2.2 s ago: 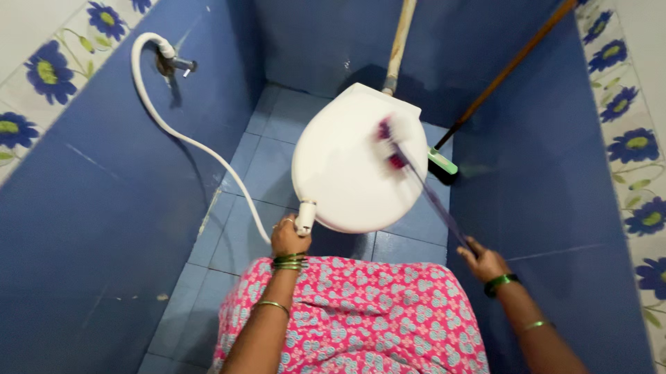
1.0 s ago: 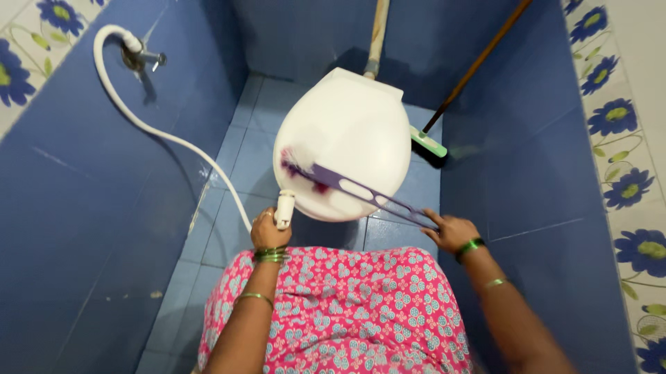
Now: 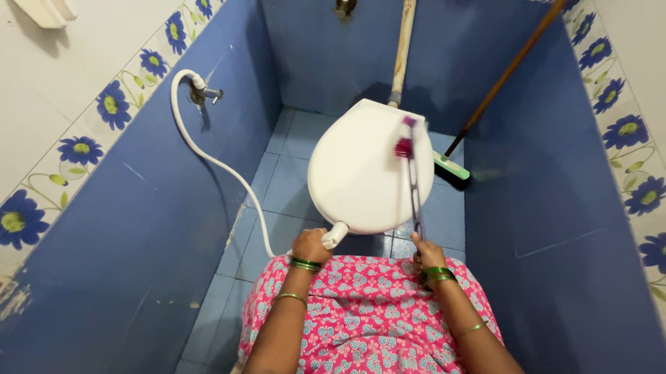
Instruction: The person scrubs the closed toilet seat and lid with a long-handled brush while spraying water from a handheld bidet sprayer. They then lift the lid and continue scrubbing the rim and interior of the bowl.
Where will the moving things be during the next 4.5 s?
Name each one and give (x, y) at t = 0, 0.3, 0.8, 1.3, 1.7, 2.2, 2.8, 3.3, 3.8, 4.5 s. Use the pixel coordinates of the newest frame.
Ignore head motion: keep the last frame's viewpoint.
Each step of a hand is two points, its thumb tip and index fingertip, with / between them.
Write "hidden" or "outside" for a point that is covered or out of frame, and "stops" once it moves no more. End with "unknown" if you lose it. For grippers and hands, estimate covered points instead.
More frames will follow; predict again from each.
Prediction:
purple long-handled toilet brush: (413, 182) (436, 202) (433, 196) (435, 197) (433, 199) (433, 195) (374, 198) (339, 188) (372, 178) (381, 180)
white handheld bidet sprayer: (333, 237) (320, 228) (339, 244) (393, 235) (356, 205) (323, 209) (318, 219) (306, 209) (304, 199) (304, 203)
left hand: (328, 242)/(326, 238) (316, 235)/(312, 230) (329, 258)/(328, 248) (383, 236)/(381, 235) (343, 214)/(342, 210) (316, 225)/(311, 219) (316, 228)/(308, 217) (312, 212)/(300, 204) (310, 203)/(299, 201) (310, 205)/(299, 203)
right hand: (414, 233)/(413, 247) (427, 242)/(417, 244) (423, 239)/(416, 239) (423, 237)/(419, 240) (420, 238)/(419, 247) (427, 238)/(422, 252) (401, 257)/(413, 233) (374, 242)/(380, 216) (377, 242)/(397, 220) (379, 244)/(401, 225)

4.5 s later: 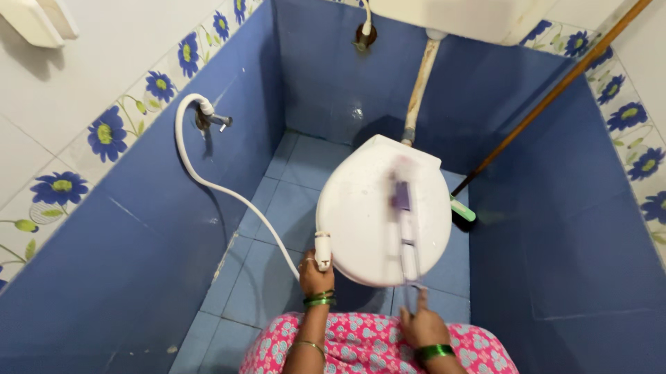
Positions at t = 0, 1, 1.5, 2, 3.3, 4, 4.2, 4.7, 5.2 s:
purple long-handled toilet brush: (407, 233) (384, 219) (368, 224) (434, 218) (464, 213) (456, 219) (418, 240) (418, 238) (456, 213)
right hand: (402, 305)/(426, 284) (409, 286)/(417, 259) (387, 291)/(401, 266) (420, 281)/(443, 264) (496, 286)/(506, 273) (499, 293)/(504, 280) (490, 292)/(488, 282) (485, 298)/(485, 286) (490, 287)/(503, 279)

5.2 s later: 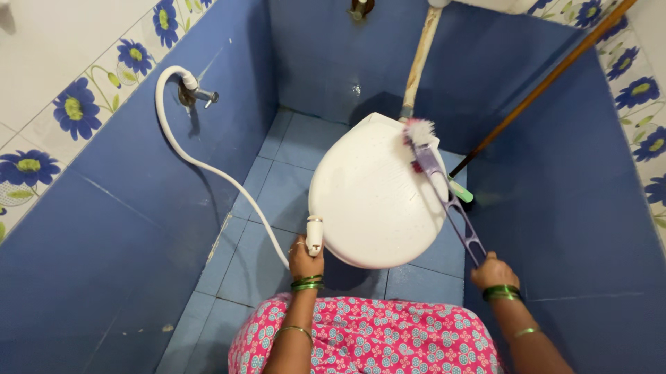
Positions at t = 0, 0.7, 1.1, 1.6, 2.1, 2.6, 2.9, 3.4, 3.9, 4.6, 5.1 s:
purple long-handled toilet brush: (445, 195) (449, 171) (473, 266) (478, 215) (436, 210) (469, 269) (438, 267) (434, 184) (379, 221) (361, 232) (380, 230)
right hand: (476, 269)/(489, 261) (465, 238)/(476, 234) (514, 328)/(525, 313) (503, 286)/(521, 278) (472, 271)/(489, 256) (523, 334)/(537, 313) (498, 325)/(506, 298) (450, 242)/(466, 234) (430, 267)/(438, 249) (390, 299)/(403, 268) (380, 303)/(403, 275)

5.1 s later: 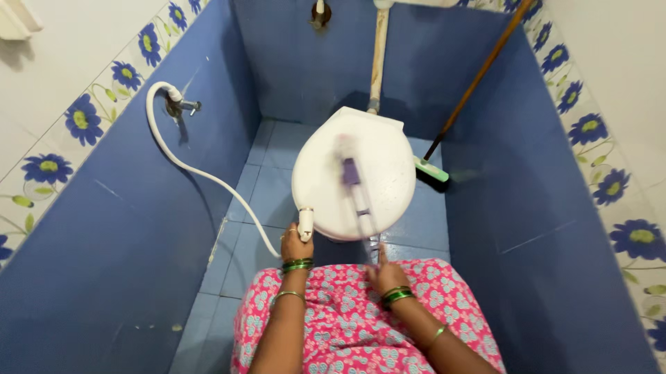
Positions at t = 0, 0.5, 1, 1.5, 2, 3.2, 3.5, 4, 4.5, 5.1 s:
purple long-handled toilet brush: (360, 205) (410, 179) (389, 184) (348, 184) (357, 173) (367, 203) (437, 186) (460, 214) (439, 249) (392, 161)
white handheld bidet sprayer: (305, 224) (317, 243) (320, 245) (318, 243) (319, 239) (314, 237) stops
left hand: (309, 230)/(297, 223) (317, 252)/(309, 241) (317, 256)/(311, 243) (317, 254)/(310, 241) (317, 249)/(310, 236) (315, 244)/(307, 235) (319, 239)/(307, 234) stops
right hand: (367, 268)/(385, 242) (395, 232)/(419, 215) (393, 231)/(396, 222) (375, 231)/(380, 221) (378, 218)/(382, 212) (411, 248)/(414, 238) (457, 241)/(464, 230) (487, 273)/(489, 258) (493, 304)/(489, 277) (412, 210)/(422, 198)

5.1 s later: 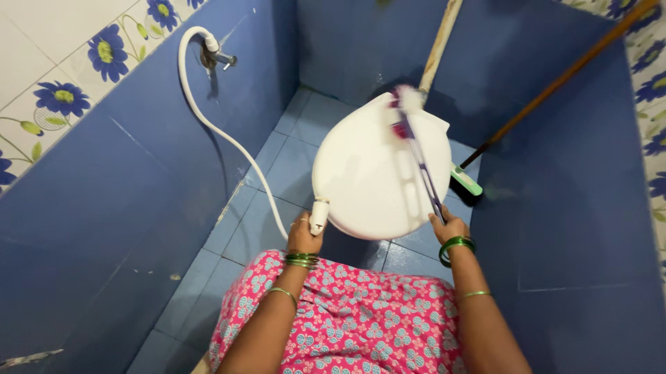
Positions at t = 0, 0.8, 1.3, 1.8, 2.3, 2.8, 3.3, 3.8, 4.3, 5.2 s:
purple long-handled toilet brush: (419, 159) (443, 207) (392, 214) (418, 171) (449, 228) (380, 178) (451, 189) (407, 229) (397, 193) (423, 203)
right hand: (429, 216)/(442, 205) (473, 271)/(477, 268) (444, 268)/(444, 249) (433, 235)/(436, 223) (493, 298)/(487, 279) (425, 240)/(426, 228) (472, 257)/(475, 245) (471, 286)/(462, 276) (449, 266)/(442, 259) (474, 270)/(474, 256)

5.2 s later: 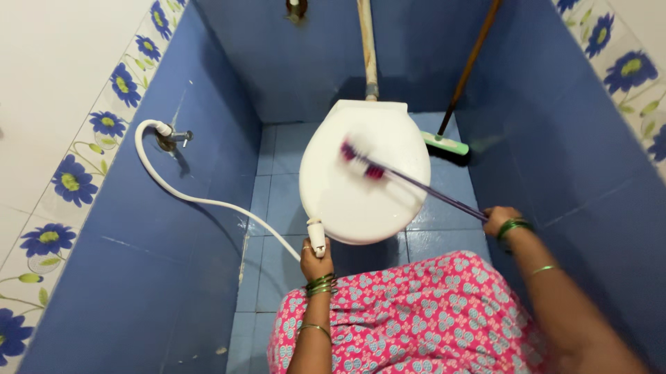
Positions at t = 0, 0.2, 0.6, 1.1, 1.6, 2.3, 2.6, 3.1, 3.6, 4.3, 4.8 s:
purple long-handled toilet brush: (415, 183) (409, 161) (384, 168) (344, 180) (353, 133) (329, 139) (363, 153) (411, 198) (428, 221) (405, 238) (373, 162)
right hand: (488, 225)/(482, 211) (459, 222)/(454, 214) (450, 210)/(447, 203) (409, 213)/(409, 211) (409, 155)/(411, 156) (384, 141)/(391, 140) (433, 172)/(435, 169) (493, 226)/(491, 219) (503, 256)/(507, 251) (492, 245)/(490, 242) (435, 203)/(437, 198)

